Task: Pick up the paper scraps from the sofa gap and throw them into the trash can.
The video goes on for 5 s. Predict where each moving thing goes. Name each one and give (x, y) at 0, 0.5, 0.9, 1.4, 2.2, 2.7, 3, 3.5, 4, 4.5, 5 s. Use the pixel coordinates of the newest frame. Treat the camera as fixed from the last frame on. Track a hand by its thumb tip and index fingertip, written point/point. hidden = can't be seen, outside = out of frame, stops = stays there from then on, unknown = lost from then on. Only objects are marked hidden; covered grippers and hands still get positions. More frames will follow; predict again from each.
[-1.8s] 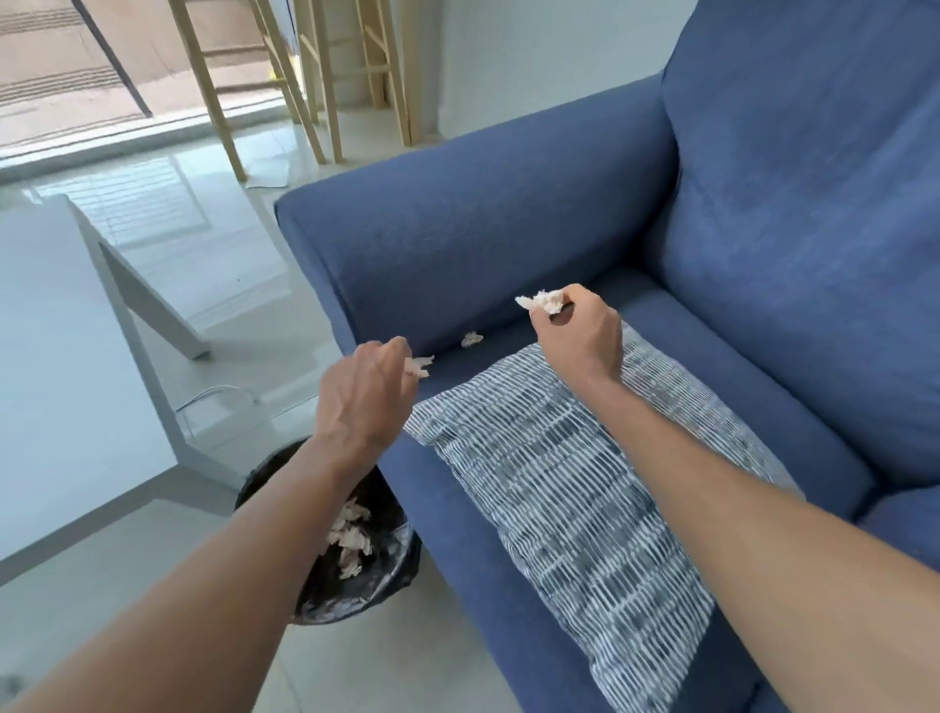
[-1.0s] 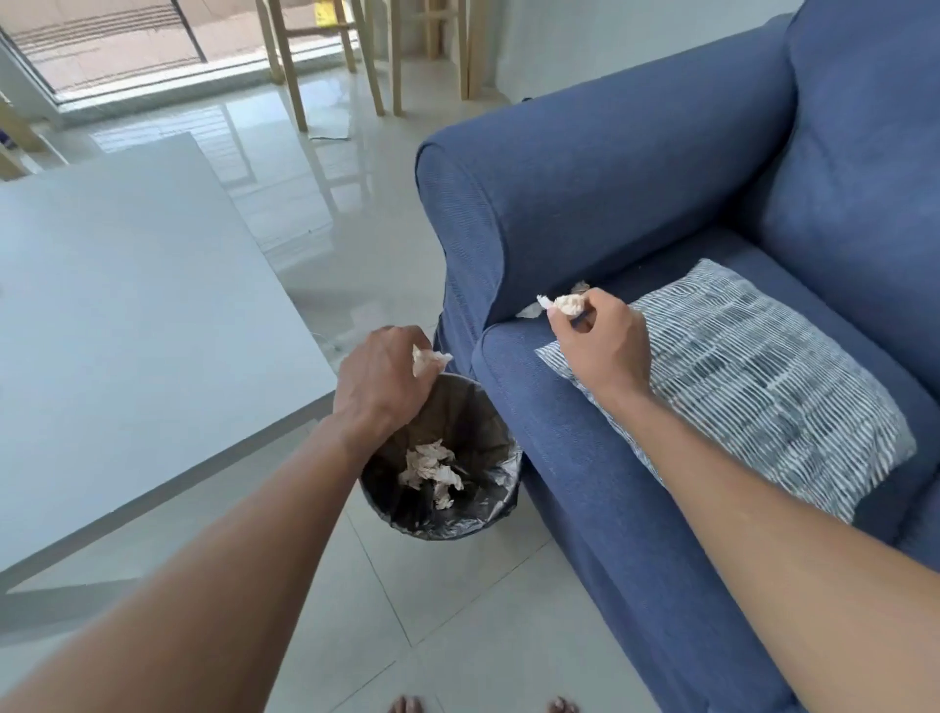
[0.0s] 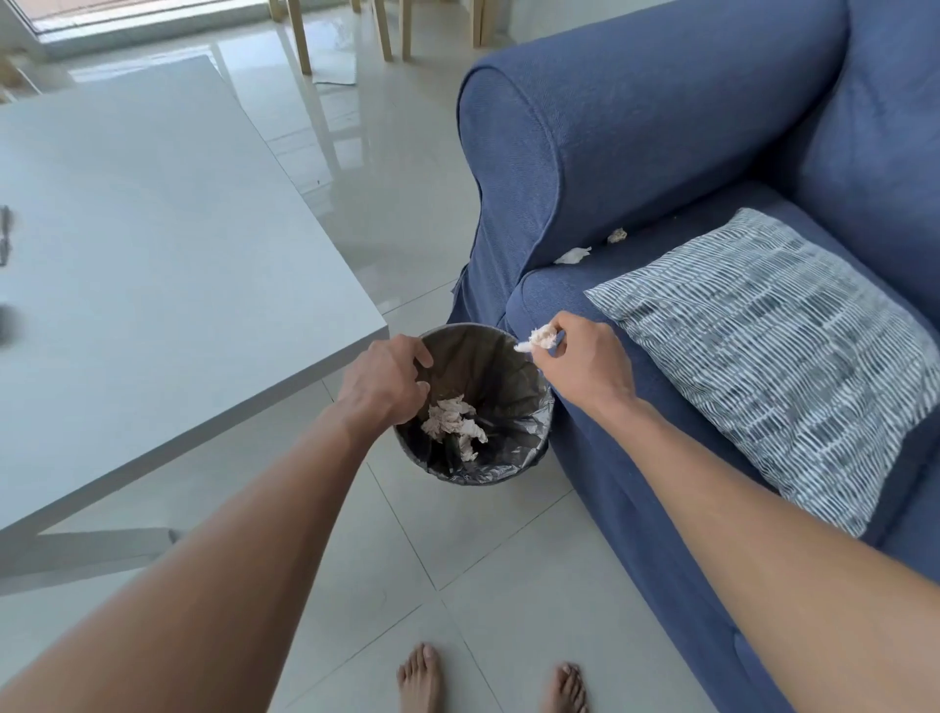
crumpled paper scrap: (539, 338) (499, 380) hidden hidden hidden hidden hidden hidden hidden hidden hidden
small beige paper scrap: (617, 235) (617, 235) (617, 235) (617, 235) (618, 236) (634, 225) (662, 218) (663, 217) (651, 212) (651, 213) (633, 222)
left hand: (423, 379)/(428, 357) (399, 388)/(408, 369) (413, 389)/(419, 373) (538, 304)/(535, 293) (563, 270)/(602, 228) (564, 261)/(588, 244) (562, 259)/(580, 252) (557, 268)/(584, 244) (554, 265)/(551, 280) (556, 263)/(556, 278) (496, 287)/(496, 287)
right hand: (537, 342)/(551, 347) (528, 357)/(537, 335) (538, 350)/(541, 336) (688, 245)/(678, 242) (609, 237)/(632, 236) (632, 229)/(646, 224) (660, 229)/(670, 229) (659, 225)/(664, 229) (651, 221)/(659, 224) (651, 223)/(658, 224) (631, 234)/(639, 243)

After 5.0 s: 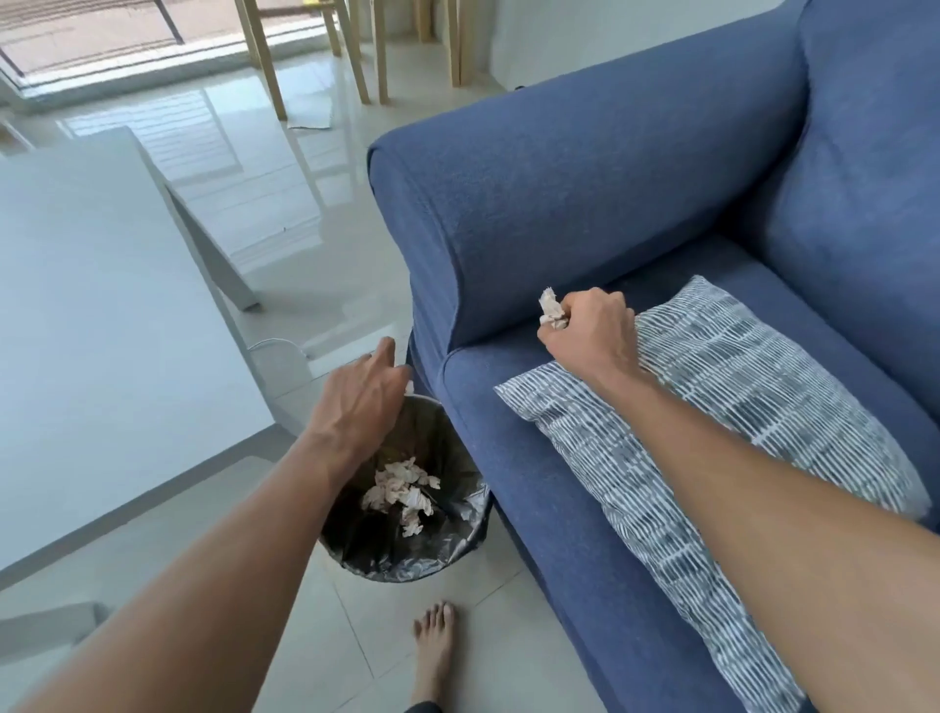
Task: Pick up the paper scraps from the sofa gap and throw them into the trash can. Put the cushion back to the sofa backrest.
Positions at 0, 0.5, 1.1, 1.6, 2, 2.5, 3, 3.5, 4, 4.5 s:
white paper scrap: hidden (357, 445) (345, 476) (381, 494) (400, 506) (412, 499) (421, 521) stops
small beige paper scrap: (552, 307) (414, 398) hidden hidden hidden hidden hidden hidden hidden hidden
left hand: (395, 382)/(398, 379) (327, 450)/(329, 438) (302, 487)/(308, 474) (343, 506)/(343, 496) (367, 521)/(367, 503) (372, 506)/(363, 498) (369, 471)/(355, 414) (471, 390)/(462, 327) (679, 376)/(657, 320) (717, 358)/(664, 318)
right hand: (550, 321)/(561, 329) (412, 415)/(427, 412) (408, 466)/(422, 446) (442, 471)/(447, 459) (457, 488)/(460, 475) (456, 491)/(460, 484) (474, 470)/(492, 440) (628, 395)/(673, 362) (830, 449)/(887, 448) (841, 444)/(910, 465)

